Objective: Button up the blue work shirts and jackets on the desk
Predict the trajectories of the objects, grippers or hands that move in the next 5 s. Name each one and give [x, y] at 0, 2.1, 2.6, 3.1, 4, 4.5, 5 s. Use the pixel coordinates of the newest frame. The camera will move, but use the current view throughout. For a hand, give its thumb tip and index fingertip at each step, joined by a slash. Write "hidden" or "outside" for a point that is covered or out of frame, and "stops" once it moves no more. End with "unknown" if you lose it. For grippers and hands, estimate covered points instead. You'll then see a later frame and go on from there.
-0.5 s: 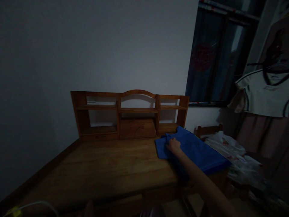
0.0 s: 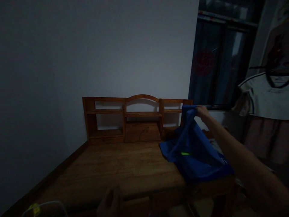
blue work shirt with a green stripe: [192, 145] [139, 166] [134, 157] [136, 156] [136, 161] stops
right hand: [195, 108]/[194, 109] [139, 151]/[139, 153] [119, 156]/[118, 156] [124, 150]/[123, 152] [124, 150]/[123, 150] stops

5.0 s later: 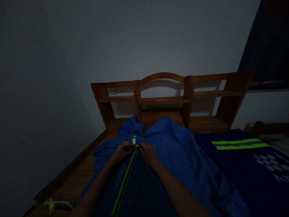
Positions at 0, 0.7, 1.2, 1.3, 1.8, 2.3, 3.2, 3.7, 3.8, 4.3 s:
left hand: [132, 150]/[136, 146] [132, 150]/[134, 146] [131, 144]/[133, 142] [130, 144]/[132, 142] [130, 138]/[130, 136] [157, 149]/[157, 144] [154, 148]/[155, 147] stops
right hand: [140, 147]/[140, 148] [140, 146]/[140, 149] [139, 149]/[139, 148] [141, 150]/[140, 148] [159, 149]/[158, 149] [161, 145]/[159, 145] [161, 146]/[160, 143] stops

